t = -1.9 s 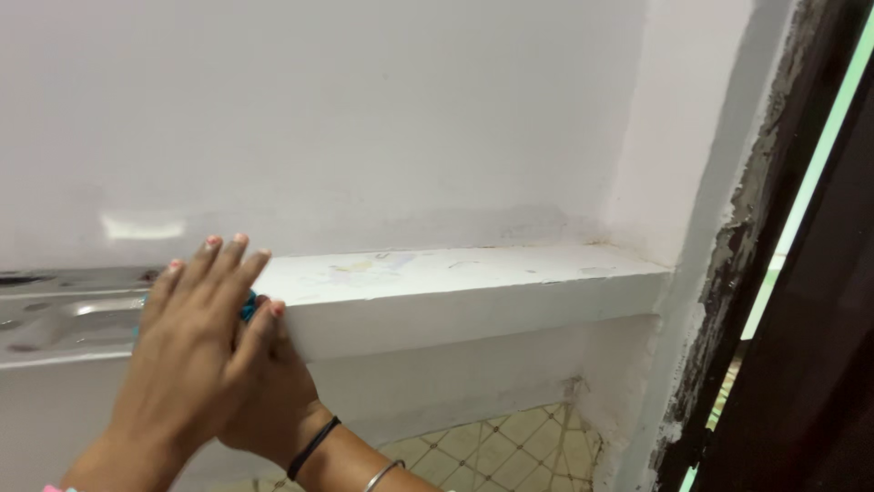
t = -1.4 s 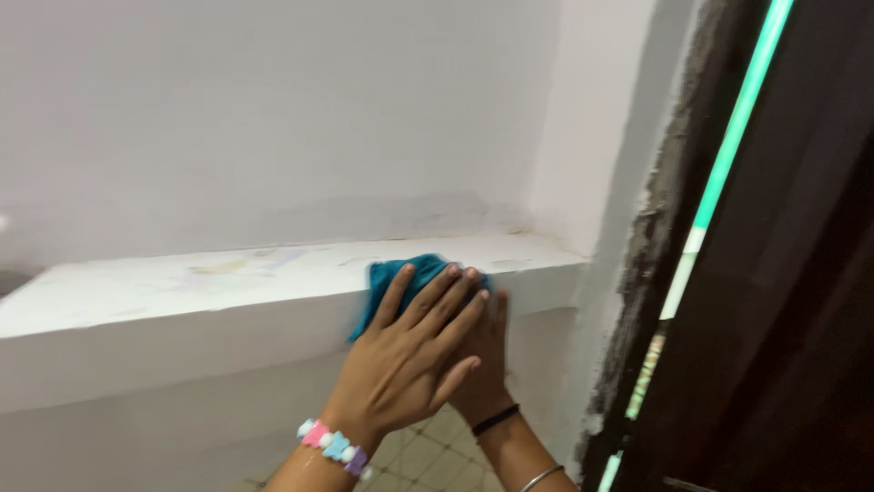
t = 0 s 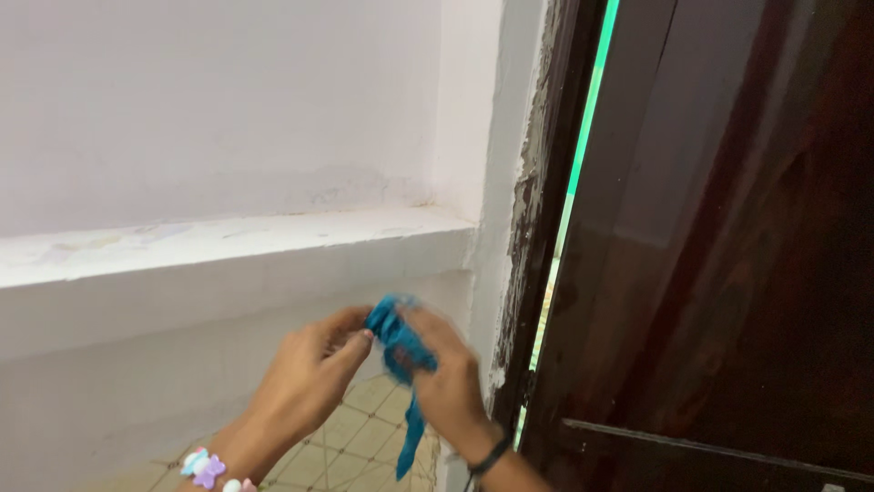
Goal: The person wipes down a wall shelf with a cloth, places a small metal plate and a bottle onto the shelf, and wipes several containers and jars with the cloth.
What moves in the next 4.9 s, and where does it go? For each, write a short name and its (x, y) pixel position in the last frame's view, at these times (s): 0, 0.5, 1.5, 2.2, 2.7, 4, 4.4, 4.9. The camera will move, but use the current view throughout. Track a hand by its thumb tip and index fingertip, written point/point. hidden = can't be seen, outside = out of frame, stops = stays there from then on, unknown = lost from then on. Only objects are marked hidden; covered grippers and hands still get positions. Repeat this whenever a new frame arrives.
teal cloth: (400, 342) (443, 232) hidden (312, 287) (98, 352) (170, 451) (169, 418) (181, 277)
left hand: (366, 337)/(368, 323) (308, 258)/(307, 186) (281, 278)/(269, 202) (95, 307)/(77, 242) outside (122, 343)/(163, 374) outside/(48, 362) (14, 380)/(8, 343)
right hand: (386, 351)/(401, 299) (437, 244)/(469, 212) (241, 300)/(260, 248) (234, 280)/(227, 241) outside (201, 455)/(217, 383) (269, 430)/(265, 404) (127, 335)/(150, 257)

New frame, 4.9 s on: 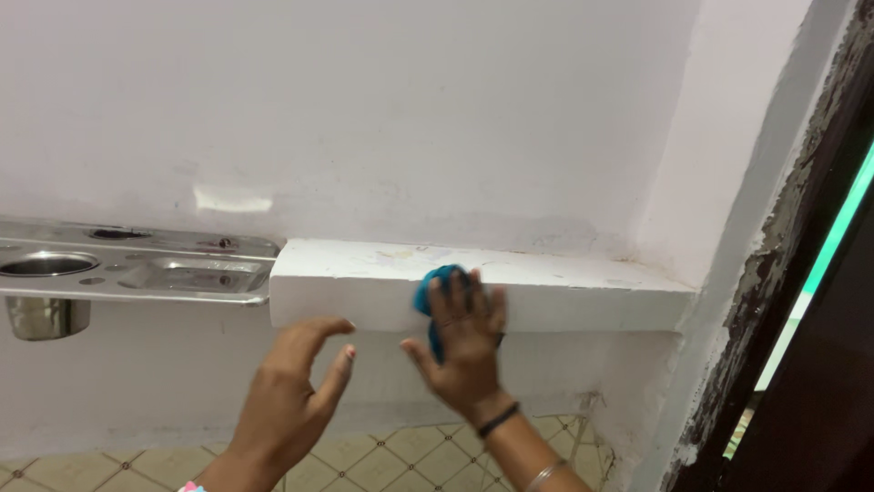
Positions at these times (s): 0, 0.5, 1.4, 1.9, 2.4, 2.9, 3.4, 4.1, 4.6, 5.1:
teal cloth: (448, 301) (400, 319) (593, 255) (578, 247) (612, 275) (620, 250) (603, 259) (598, 245) (606, 254) (607, 262)
left hand: (347, 354)/(341, 325) (372, 307)/(370, 256) (539, 244)/(515, 198) (544, 246)/(511, 212) (576, 272)/(562, 255) (592, 278)/(567, 270) (595, 282)/(571, 281) (589, 276)/(563, 276) (585, 277)/(562, 276) (577, 276)/(559, 276)
right hand: (403, 337)/(433, 281) (338, 331)/(327, 287) (595, 259)/(597, 238) (587, 253)/(586, 238) (623, 273)/(630, 273) (612, 244)/(615, 238) (611, 260)/(609, 256) (598, 260)/(610, 250) (621, 244)/(618, 244) (619, 256)/(619, 252)

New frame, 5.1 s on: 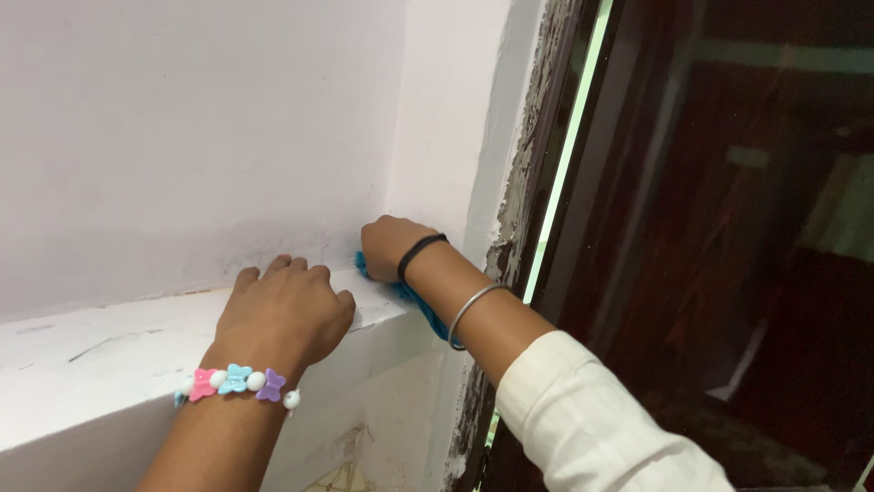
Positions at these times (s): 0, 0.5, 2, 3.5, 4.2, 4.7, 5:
teal cloth: (369, 268) (368, 262) (339, 257) outside (267, 341) (400, 300) (295, 320)
left hand: (332, 296)/(314, 296) (327, 289)/(316, 298) (306, 251)/(284, 255) outside (230, 401)/(241, 326) (310, 384)/(333, 313) (244, 406)/(258, 327)
right hand: (378, 259)/(379, 254) (361, 263)/(367, 251) (333, 278)/(347, 257) outside (250, 379)/(232, 354) (377, 333)/(405, 292) (274, 371)/(298, 317)

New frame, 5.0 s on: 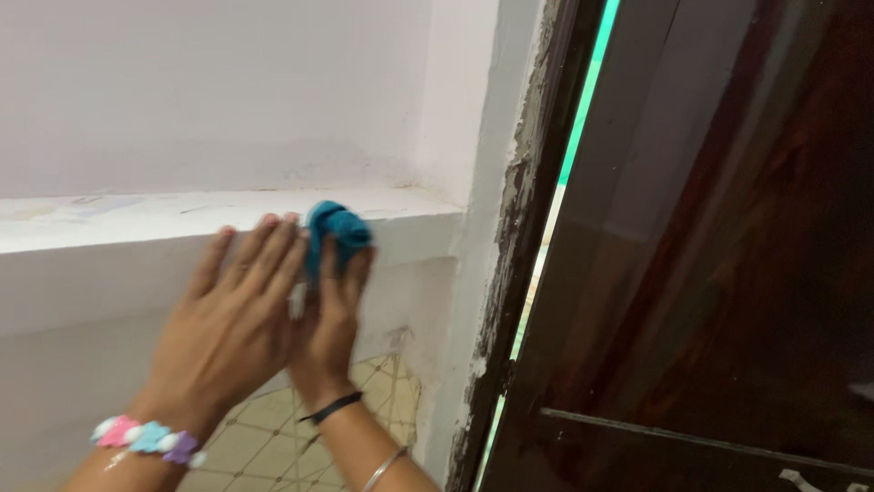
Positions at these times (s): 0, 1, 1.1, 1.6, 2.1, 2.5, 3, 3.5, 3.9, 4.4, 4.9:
teal cloth: (336, 235) outside outside outside outside outside outside outside outside outside outside
left hand: (285, 300)/(297, 233) outside outside outside outside/(120, 483) outside outside outside outside outside outside
right hand: (317, 278)/(338, 232) outside outside (17, 409)/outside outside outside outside outside outside outside outside

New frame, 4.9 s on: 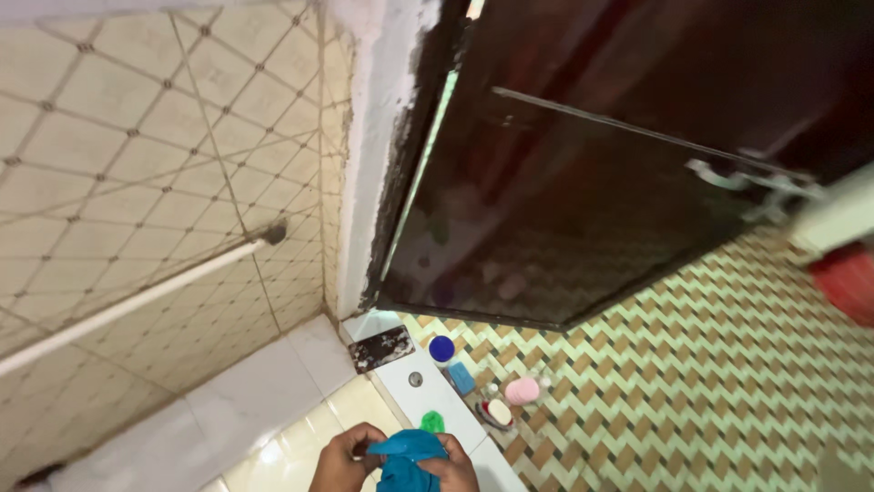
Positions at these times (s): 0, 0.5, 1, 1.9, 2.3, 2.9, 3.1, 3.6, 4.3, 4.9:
teal cloth: (408, 459) (426, 400) (450, 415) (180, 437) outside outside outside outside outside outside
rusty rectangular metal plate: (381, 348) (381, 348) (399, 340) (233, 373) outside outside outside outside outside outside
left hand: (381, 458)/(385, 444) (379, 404)/(377, 389) (371, 368)/(362, 368) (201, 429)/(188, 406) outside outside outside outside outside outside
right hand: (420, 457)/(421, 436) (425, 397)/(429, 385) (432, 407)/(432, 398) (161, 475)/(149, 433) outside outside outside outside outside outside

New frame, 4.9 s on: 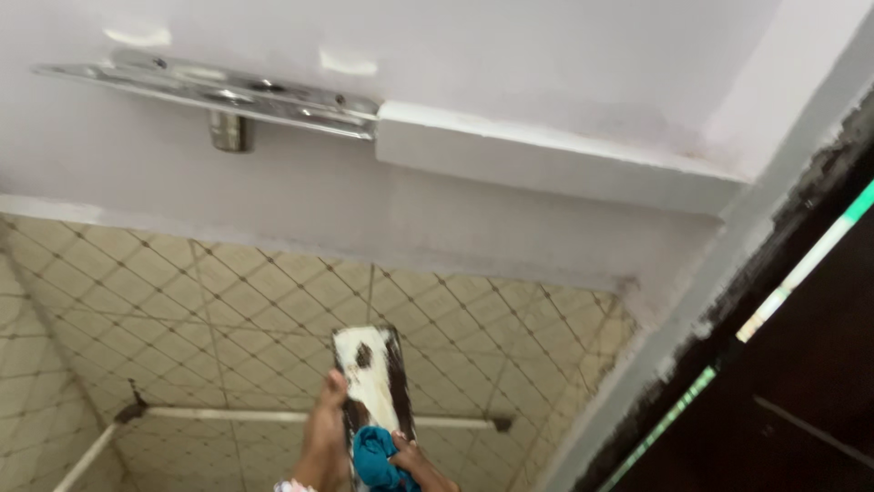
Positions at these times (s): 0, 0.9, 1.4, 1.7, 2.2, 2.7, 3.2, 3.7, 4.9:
teal cloth: (380, 459) (578, 352) (717, 237) (775, 240) (758, 200) (693, 176) (683, 176) (698, 147) (378, 369)
rusty rectangular metal plate: (373, 396) (493, 320) (640, 180) (707, 178) (681, 84) (657, 90) (642, 106) (664, 81) (640, 95)
left hand: (332, 376)/(358, 372) (487, 305)/(488, 297) (618, 113)/(595, 84) (580, 153)/(584, 143) (625, 25)/outside (611, 48)/(612, 33) (600, 63)/(607, 59) (658, 81)/(649, 47) (372, 362)/(375, 323)
right hand: (410, 454)/(406, 415) (583, 313)/(594, 262) (751, 183)/(744, 180) (850, 186)/(852, 173) (760, 148)/(760, 124) (724, 123)/(729, 110) (670, 142)/(690, 127) (703, 98)/(704, 93) (374, 361)/(382, 321)

